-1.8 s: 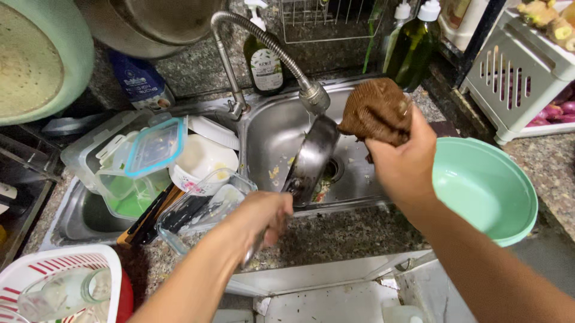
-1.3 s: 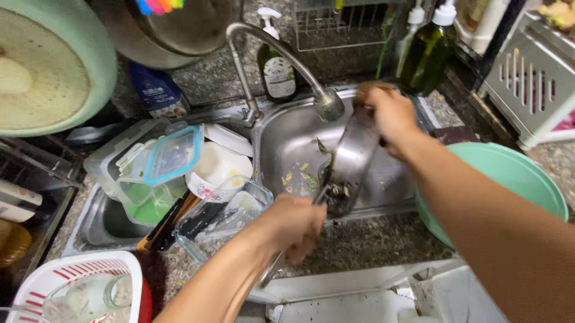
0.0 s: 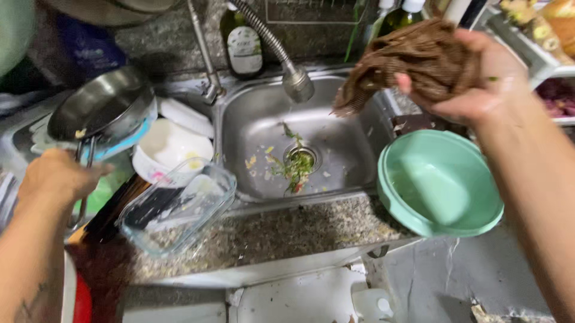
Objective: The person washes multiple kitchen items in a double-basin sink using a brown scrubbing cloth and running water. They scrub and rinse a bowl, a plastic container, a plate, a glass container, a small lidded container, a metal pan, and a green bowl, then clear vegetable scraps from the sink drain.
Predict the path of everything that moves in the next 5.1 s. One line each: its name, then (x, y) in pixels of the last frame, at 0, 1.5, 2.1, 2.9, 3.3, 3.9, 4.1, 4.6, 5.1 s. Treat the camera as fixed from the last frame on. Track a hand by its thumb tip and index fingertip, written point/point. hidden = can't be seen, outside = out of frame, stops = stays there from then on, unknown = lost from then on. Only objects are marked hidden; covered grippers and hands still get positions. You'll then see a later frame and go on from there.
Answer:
brown scrubbing cloth: (413, 65) (298, 135) (309, 168) (343, 103) (360, 170) (360, 161) (359, 176) (357, 163) (336, 148)
mint green plastic bowl: (438, 184) (306, 162) (315, 177) (324, 152) (337, 120) (320, 149) (318, 161) stops
left hand: (110, 169)/(78, 173) (268, 141)/(262, 149) (289, 162)/(286, 164) (324, 113)/(308, 135) (353, 137)/(330, 138) (340, 191)/(327, 179) (273, 149)/(276, 144) (209, 124)/(206, 95) (210, 122)/(192, 101)
right hand: (454, 33)/(420, 31) (310, 150)/(304, 140) (326, 197)/(321, 182) (346, 94)/(345, 101) (349, 138)/(326, 147) (351, 149)/(350, 166) (348, 167)/(355, 166) (350, 167)/(361, 162) (334, 150)/(341, 139)

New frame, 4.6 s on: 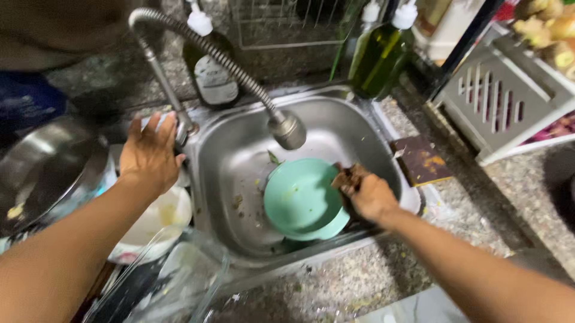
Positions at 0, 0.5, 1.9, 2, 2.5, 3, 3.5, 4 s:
brown scrubbing cloth: (349, 181) (327, 169) (310, 187) (307, 193) (305, 192) (307, 185) (293, 186) (310, 168)
left hand: (181, 158)/(172, 124) (181, 153)/(156, 130) (310, 190)/(300, 190) (314, 188)/(293, 172) (302, 170)/(291, 161) (291, 141)/(296, 141) (282, 152)/(263, 148) (272, 163)/(275, 173)
right hand: (343, 187)/(352, 178) (325, 171)/(330, 158) (306, 147)/(303, 146) (300, 161)/(296, 160) (314, 150)/(300, 146) (309, 153)/(291, 170) (292, 153)/(285, 141) (333, 128)/(336, 136)

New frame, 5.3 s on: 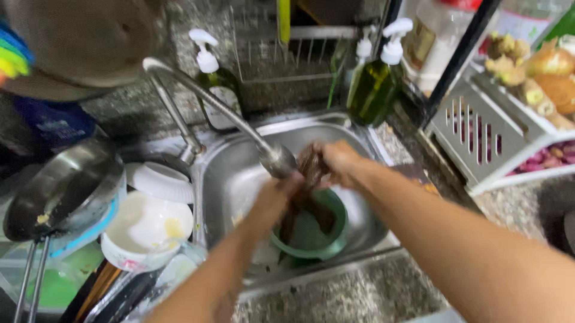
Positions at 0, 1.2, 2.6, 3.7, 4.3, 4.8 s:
brown scrubbing cloth: (307, 184) (302, 192) (293, 181) (318, 167) (282, 113) (238, 48)
left hand: (298, 177)/(303, 183) (303, 182)/(287, 168) (271, 189)/(274, 185) (316, 179)/(309, 153) unknown
right hand: (315, 144)/(310, 156) (310, 162)/(288, 176) (305, 150)/(286, 158) (319, 158)/(306, 147) (335, 192)/(329, 193) (335, 219)/(339, 226)

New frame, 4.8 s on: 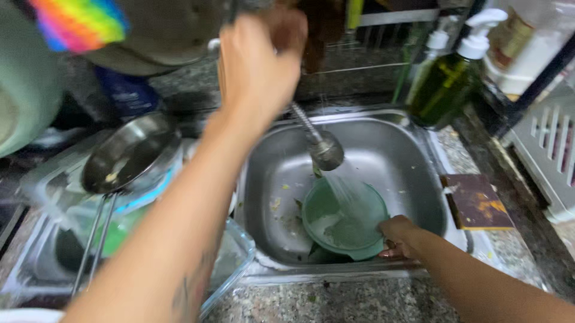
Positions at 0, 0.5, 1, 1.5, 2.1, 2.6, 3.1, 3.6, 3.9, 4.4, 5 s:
brown scrubbing cloth: (301, 31) (312, 24) stops
mint green plastic bowl: (345, 218) (345, 185) (353, 177) (334, 209) (332, 182) (342, 213) (359, 193) (349, 207) (356, 190) (381, 196) (342, 196)
flexible metal faucet with spray head: (326, 151) (326, 151) (326, 151) (328, 146) (308, 167) (311, 172) (332, 157) (348, 153) (365, 139) (335, 178) (344, 155)
left hand: (300, 33)/(293, 33) (294, 197)/(294, 196) (321, 192)/(319, 182) (348, 142)/(310, 113) (316, 158)/(299, 140) (321, 154)/(300, 137) (353, 130)/(328, 117) (365, 122)/(344, 109) (365, 108)/(347, 104) (338, 151)/(320, 138) (348, 136)/(328, 122)
right hand: (373, 224)/(377, 232) (349, 187)/(363, 180) (361, 176)/(377, 176) (372, 197)/(370, 201) (363, 180)/(360, 183) (383, 200)/(379, 205) (401, 190)/(392, 199) (378, 190)/(395, 191) (367, 190)/(381, 177) (417, 183)/(407, 192) (387, 193)/(382, 197)

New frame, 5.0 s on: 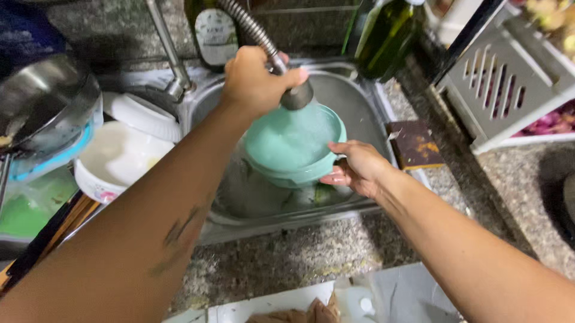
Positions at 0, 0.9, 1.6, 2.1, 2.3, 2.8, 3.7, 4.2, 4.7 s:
mint green plastic bowl: (295, 144) (283, 159) (287, 143) (354, 46) (355, 13) outside outside outside outside
flexible metal faucet with spray head: (296, 92) (273, 112) (267, 103) stops
left hand: (298, 84)/(277, 70) (285, 107)/(266, 91) (143, 50)/(160, 72) (187, 90)/(142, 69) (183, 82)/(170, 76) outside (263, 40)/outside (249, 49)/outside (229, 16)/outside
right hand: (337, 145)/(332, 150) (317, 156)/(317, 160) (308, 164)/(315, 151) (379, 106)/(395, 94) (387, 77)/(405, 62) (399, 16)/outside (376, 36)/(388, 9) (365, 52)/(383, 15) (329, 101)/(333, 86)

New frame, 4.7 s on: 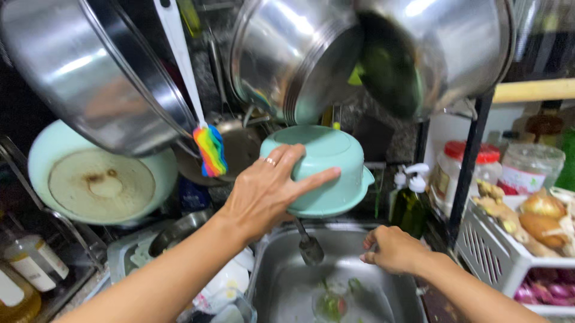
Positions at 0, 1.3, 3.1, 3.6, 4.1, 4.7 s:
left hand: (289, 210)/(335, 170) (137, 179)/(114, 144) (223, 179)/(227, 174) outside/(208, 294) outside/(175, 322) outside
right hand: (363, 257)/(368, 246) (338, 256)/(343, 251) (366, 269)/(369, 275) outside outside outside

